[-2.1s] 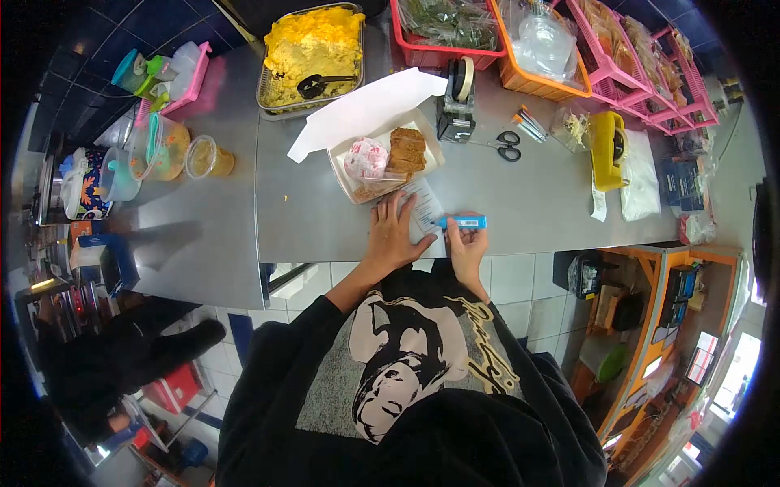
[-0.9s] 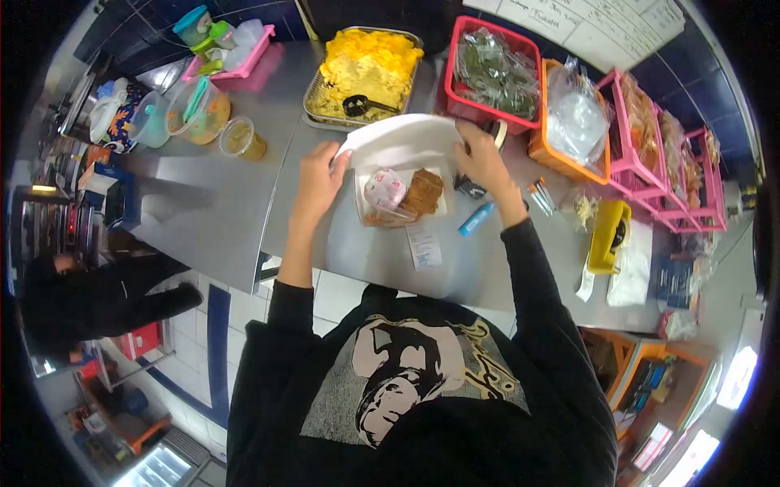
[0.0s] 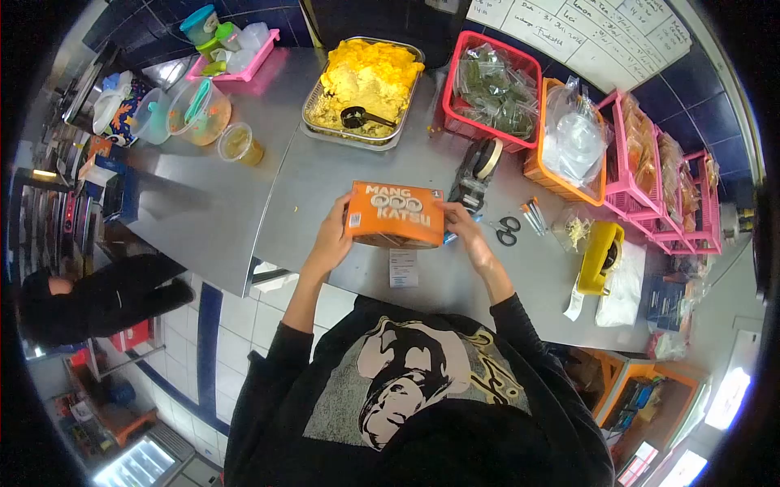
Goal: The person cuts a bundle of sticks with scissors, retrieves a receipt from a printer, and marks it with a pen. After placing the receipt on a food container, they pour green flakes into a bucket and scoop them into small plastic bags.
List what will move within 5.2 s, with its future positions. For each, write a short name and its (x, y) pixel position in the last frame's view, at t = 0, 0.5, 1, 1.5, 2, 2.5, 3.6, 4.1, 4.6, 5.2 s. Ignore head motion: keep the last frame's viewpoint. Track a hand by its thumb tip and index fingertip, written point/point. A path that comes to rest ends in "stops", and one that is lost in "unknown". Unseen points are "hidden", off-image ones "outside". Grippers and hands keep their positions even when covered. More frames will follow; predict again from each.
white paper receipt: (403, 264) (403, 264) (403, 264) (403, 264) (403, 264) (403, 264) (418, 265) (395, 221) stops
left hand: (355, 215)/(353, 189) (369, 200)/(351, 180) (371, 250)/(387, 195) (376, 251)/(396, 209) (404, 248)/(398, 214) (405, 247)/(396, 211) (397, 250)/(403, 216) (388, 238)/(389, 214) (393, 237)/(377, 196) (393, 240)/(379, 200)
right hand: (444, 221)/(440, 198) (426, 247)/(408, 198) (425, 253)/(403, 206) (419, 246)/(412, 215) (479, 189)/(472, 193) (486, 222)/(488, 226) (448, 261)/(457, 257) (410, 229)/(413, 210) (490, 204)/(484, 208) (498, 226)/(503, 223)

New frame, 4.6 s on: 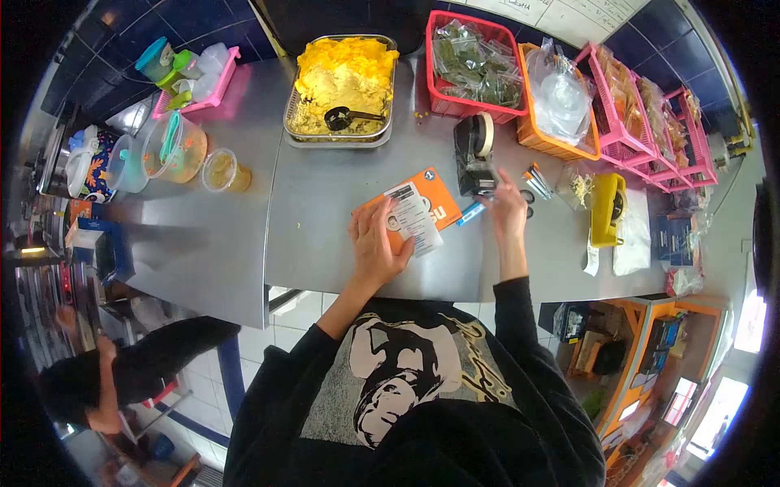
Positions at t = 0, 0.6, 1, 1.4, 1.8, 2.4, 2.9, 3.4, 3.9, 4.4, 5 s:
clear plastic drink cup: (225, 172) (225, 172) (225, 172) (225, 172) (269, 196) hidden hidden hidden hidden hidden hidden
clear tub with blue lid: hidden hidden hidden hidden hidden hidden (521, 205) (521, 205) (522, 203) (553, 198) (562, 202)
purple storage box lid: hidden hidden hidden hidden hidden (492, 234) (492, 234) (496, 232) (499, 235) (508, 230) (517, 240)
left hand: (409, 233)/(385, 194) (410, 235)/(388, 198) (412, 239)/(404, 205) (288, 172)/(252, 149) (273, 187)/(250, 166) (304, 168)/(277, 141) (471, 278)/(482, 269) (473, 239)/(481, 228) (470, 239)/(477, 228) (472, 246)/(482, 234) (480, 242)/(488, 231)
right hand: (498, 179)/(492, 184) (506, 199)/(511, 195) (424, 197)/(427, 157) (491, 244)/(497, 229) (454, 354)/(464, 342) (424, 406)/(441, 399) (415, 407)/(432, 398) (443, 372)/(456, 369) (538, 237)/(540, 239) (570, 226)/(569, 231) (489, 235)/(491, 231)

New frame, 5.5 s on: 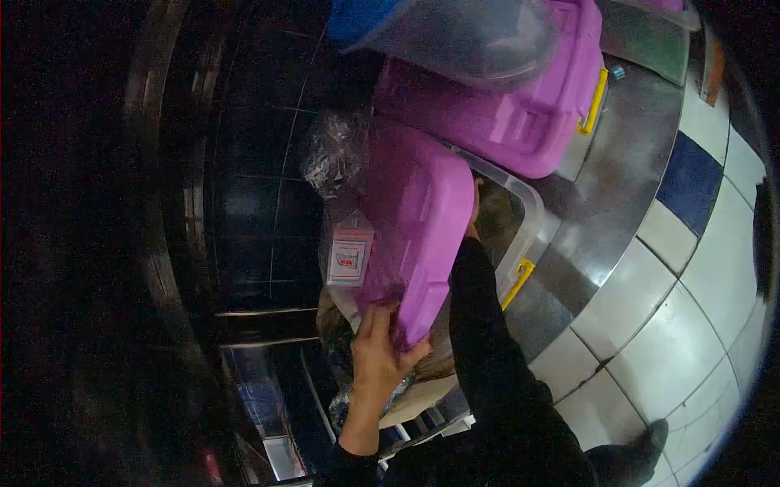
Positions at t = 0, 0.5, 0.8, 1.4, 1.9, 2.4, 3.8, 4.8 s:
purple storage box lid: (412, 225) (407, 249) (393, 262) (484, 342) (484, 342) hidden hidden hidden
plastic bag of green flakes: (495, 217) (510, 204) (703, 366) hidden hidden hidden outside (115, 439)
left hand: (430, 333)/(398, 301) (432, 342)/(403, 307) (469, 336)/(441, 290) unknown
right hand: (453, 212)/(458, 203) (481, 207)/(491, 212) (702, 402)/(702, 392) unknown

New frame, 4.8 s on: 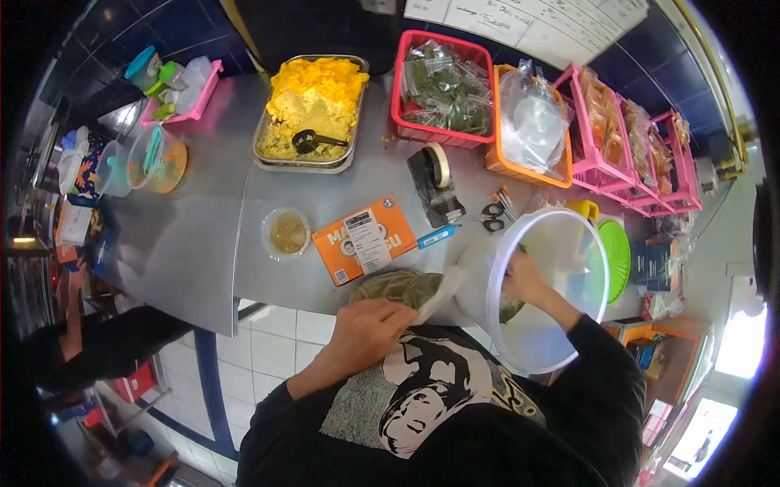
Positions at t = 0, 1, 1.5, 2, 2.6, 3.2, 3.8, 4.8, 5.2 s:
plastic bag of green flakes: (402, 292) (384, 304) (374, 322) (393, 364) (380, 370) (362, 372) (361, 380) (386, 332) (415, 366)
black-handled scissors: (487, 218) (489, 208) (595, 208) (455, 389) (439, 387) (405, 368) (440, 375) (431, 292) (431, 292)
left hand: (405, 326)/(414, 318) (427, 338)/(434, 325) (433, 336)/(442, 333) (424, 358)/(433, 360) (424, 375)/(432, 372) (416, 387)/(423, 384) (378, 352)/(376, 338) (368, 311)/(362, 290) (380, 302)/(391, 305)
right hand: (500, 272)/(501, 268) (493, 214)/(478, 197) (603, 225)/(605, 191) (456, 404)/(478, 385) (435, 397)/(453, 382) (401, 374)/(413, 344) (434, 392)/(455, 379) (382, 335)/(391, 309) (400, 373)/(425, 354)

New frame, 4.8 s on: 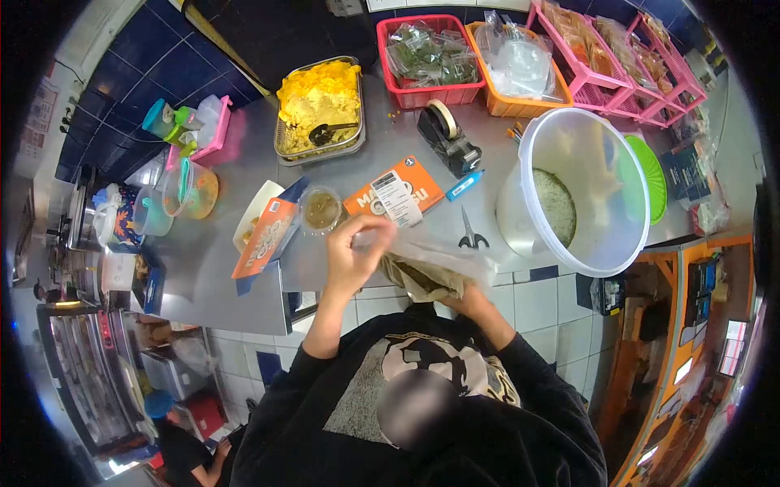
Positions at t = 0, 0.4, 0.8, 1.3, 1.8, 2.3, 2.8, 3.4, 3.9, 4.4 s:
plastic bag of green flakes: (429, 273) (458, 281) (592, 260) (635, 210) (650, 181) (658, 193) (655, 200) (642, 183) (639, 147) (644, 154)
black plastic spoon: hidden hidden hidden (626, 307) (656, 293) (664, 298) (661, 301) (644, 290) (673, 239) (682, 215)
left hand: (400, 239)/(391, 224) (395, 192)/(408, 198) (655, 99)/(650, 91) (586, 120)/(593, 129) (588, 102)/(579, 118) (599, 121)/(584, 115) (592, 118)/(588, 119) (612, 118)/(609, 103) (621, 156)/(604, 105) (631, 148)/(618, 103)
right hand: (431, 289)/(432, 254) (451, 308)/(472, 279) (644, 276)/(631, 240) (661, 211)/(639, 194) (669, 197)/(637, 190) (665, 211)/(643, 211) (663, 213)/(637, 211) (650, 205)/(622, 210) (705, 156)/(658, 143) (673, 150)/(661, 141)

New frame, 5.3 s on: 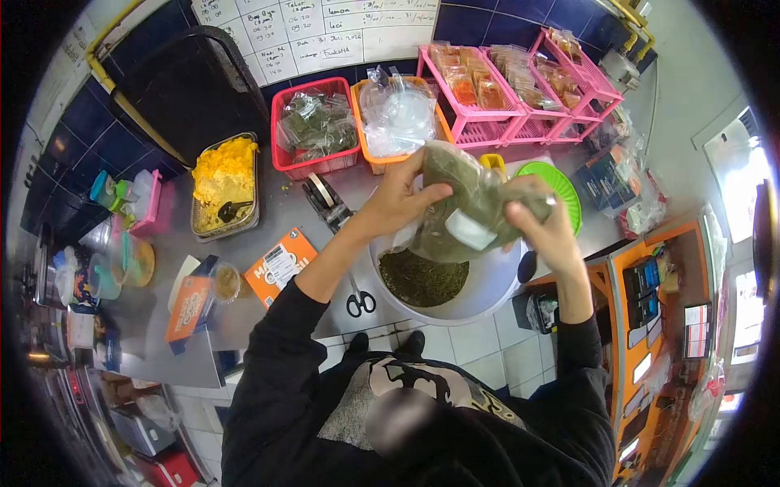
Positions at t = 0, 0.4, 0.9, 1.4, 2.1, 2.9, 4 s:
plastic bag of green flakes: (469, 209) (469, 203) (454, 221) (439, 237) (477, 220) (492, 209) (493, 251)
black plastic spoon: (528, 264) (529, 266) hidden hidden hidden (562, 170) (512, 235)
left hand: (452, 190)/(451, 150) (433, 171)/(439, 148) (409, 177)/(416, 157) (439, 194)/(444, 184) (418, 228)/(419, 193) (416, 206)/(411, 198) (496, 244)/(515, 217)
right hand: (507, 199)/(502, 184) (527, 197)/(514, 182) (531, 202)/(525, 204) (502, 200)/(493, 189) (544, 181)/(542, 173) (538, 161)/(526, 133) (488, 236)/(496, 196)

